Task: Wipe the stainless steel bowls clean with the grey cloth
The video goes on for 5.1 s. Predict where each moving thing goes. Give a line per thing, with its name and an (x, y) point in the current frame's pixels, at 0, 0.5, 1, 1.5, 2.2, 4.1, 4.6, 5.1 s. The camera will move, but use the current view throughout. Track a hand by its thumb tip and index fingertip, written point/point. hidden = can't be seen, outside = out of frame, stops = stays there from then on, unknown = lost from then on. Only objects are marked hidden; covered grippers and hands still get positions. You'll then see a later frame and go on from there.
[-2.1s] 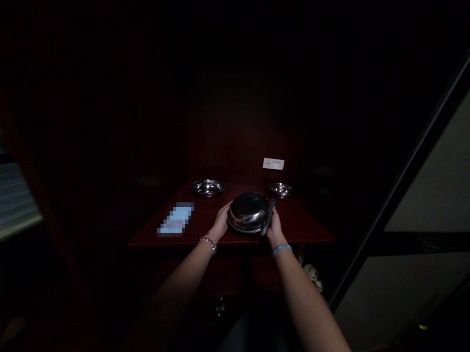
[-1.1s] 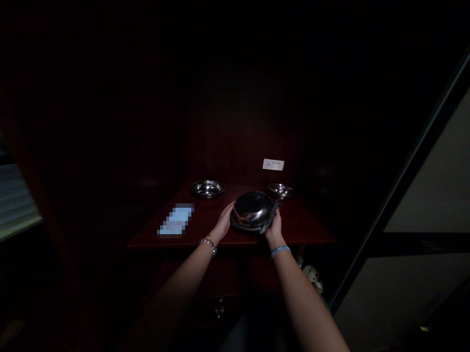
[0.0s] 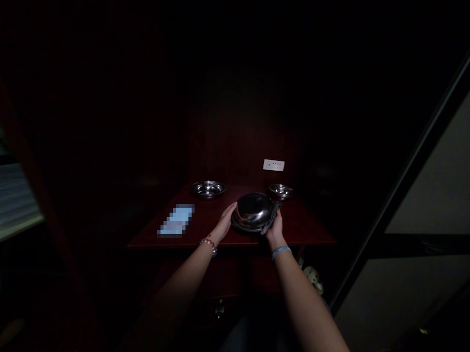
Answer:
large stainless steel bowl: (253, 213) (253, 213) (254, 213) (255, 213) (255, 214) (252, 212) (256, 200) (246, 207)
grey cloth: (272, 218) (272, 219) (273, 219) (272, 219) (272, 219) (271, 217) (248, 215) (236, 222)
right hand: (275, 205)/(266, 201) (275, 205)/(266, 202) (275, 205)/(267, 203) (275, 205)/(267, 202) (276, 206)/(268, 202) (276, 200)/(265, 202) (254, 207)/(255, 211) (236, 225)/(240, 224)

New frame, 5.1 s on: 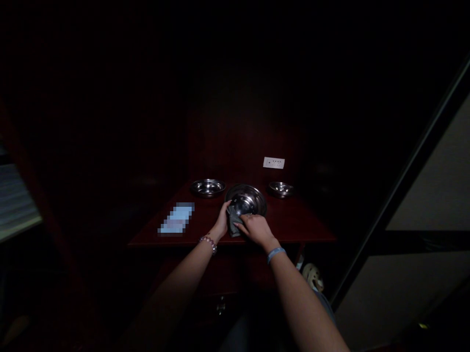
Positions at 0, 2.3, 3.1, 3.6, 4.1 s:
grey cloth: (236, 220) (239, 213) (262, 210) (253, 224) (244, 226)
right hand: (236, 223)/(240, 222) (230, 224)/(230, 216) (246, 218)/(252, 220) (233, 226)/(245, 231) (231, 224)/(230, 222)

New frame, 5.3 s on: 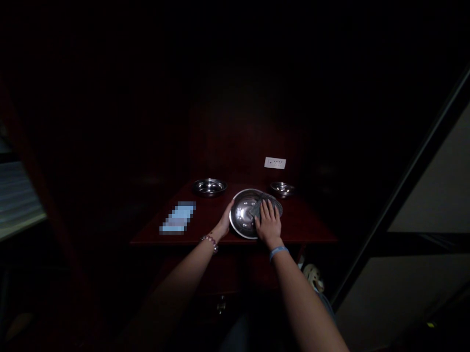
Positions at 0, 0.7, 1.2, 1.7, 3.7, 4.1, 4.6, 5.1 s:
large stainless steel bowl: (250, 213) (255, 216) (253, 212) (246, 206) (250, 210) (244, 206) (242, 205) (241, 203)
grey cloth: (267, 207) (255, 209) (236, 219) (240, 221) (246, 212) (240, 215) (239, 213) (253, 211)
left hand: (235, 200)/(244, 203) (236, 201)/(243, 204) (233, 199)/(241, 204) (224, 197)/(234, 196) (231, 199)/(238, 199) (225, 197)/(232, 195) (221, 197)/(231, 194) (219, 198)/(230, 194)
right hand: (256, 217)/(260, 204) (238, 218)/(242, 203) (239, 211)/(234, 207) (240, 216)/(240, 224) (232, 221)/(230, 213) (227, 231)/(231, 218) (228, 230)/(230, 215) (237, 219)/(242, 223)

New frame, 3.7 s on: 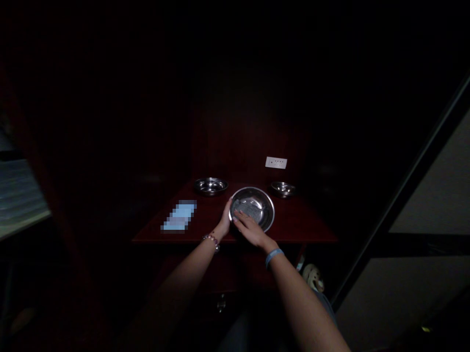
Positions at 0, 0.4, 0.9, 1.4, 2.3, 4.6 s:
large stainless steel bowl: (251, 209) (245, 205) stops
grey cloth: (247, 211) (241, 214) (240, 213) (254, 210) (258, 208) (261, 200)
left hand: (232, 198)/(238, 199) (226, 196)/(233, 195) (222, 197)/(232, 194) stops
right hand: (233, 220)/(231, 213) (228, 230)/(232, 217) (229, 229)/(231, 214) (238, 219)/(243, 222) (239, 227)/(246, 219) (262, 205)/(263, 199)

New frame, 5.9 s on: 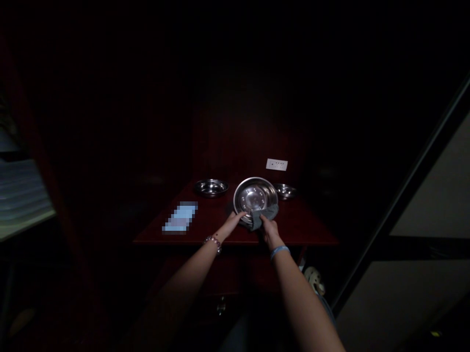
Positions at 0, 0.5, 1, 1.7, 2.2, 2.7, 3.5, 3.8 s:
grey cloth: (264, 215) (267, 214) (270, 214) (270, 209) (280, 208) (270, 207) (264, 211) (263, 212)

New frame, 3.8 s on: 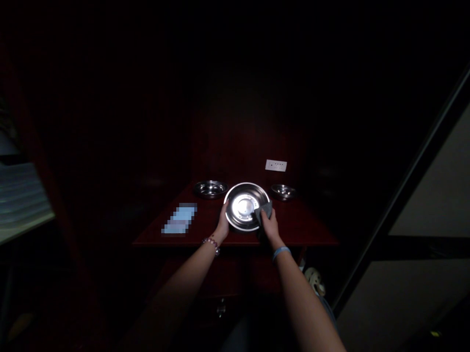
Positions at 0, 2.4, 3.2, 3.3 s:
large stainless steel bowl: (247, 206) (252, 207) (258, 206) (259, 205)
grey cloth: (263, 213) (269, 215) (273, 216) (273, 216)
left hand: (228, 200)/(236, 200) (239, 206)/(236, 199) (247, 210)/(243, 202) (249, 211)/(246, 203)
right hand: (263, 210)/(265, 207) (264, 214)/(264, 215) stops

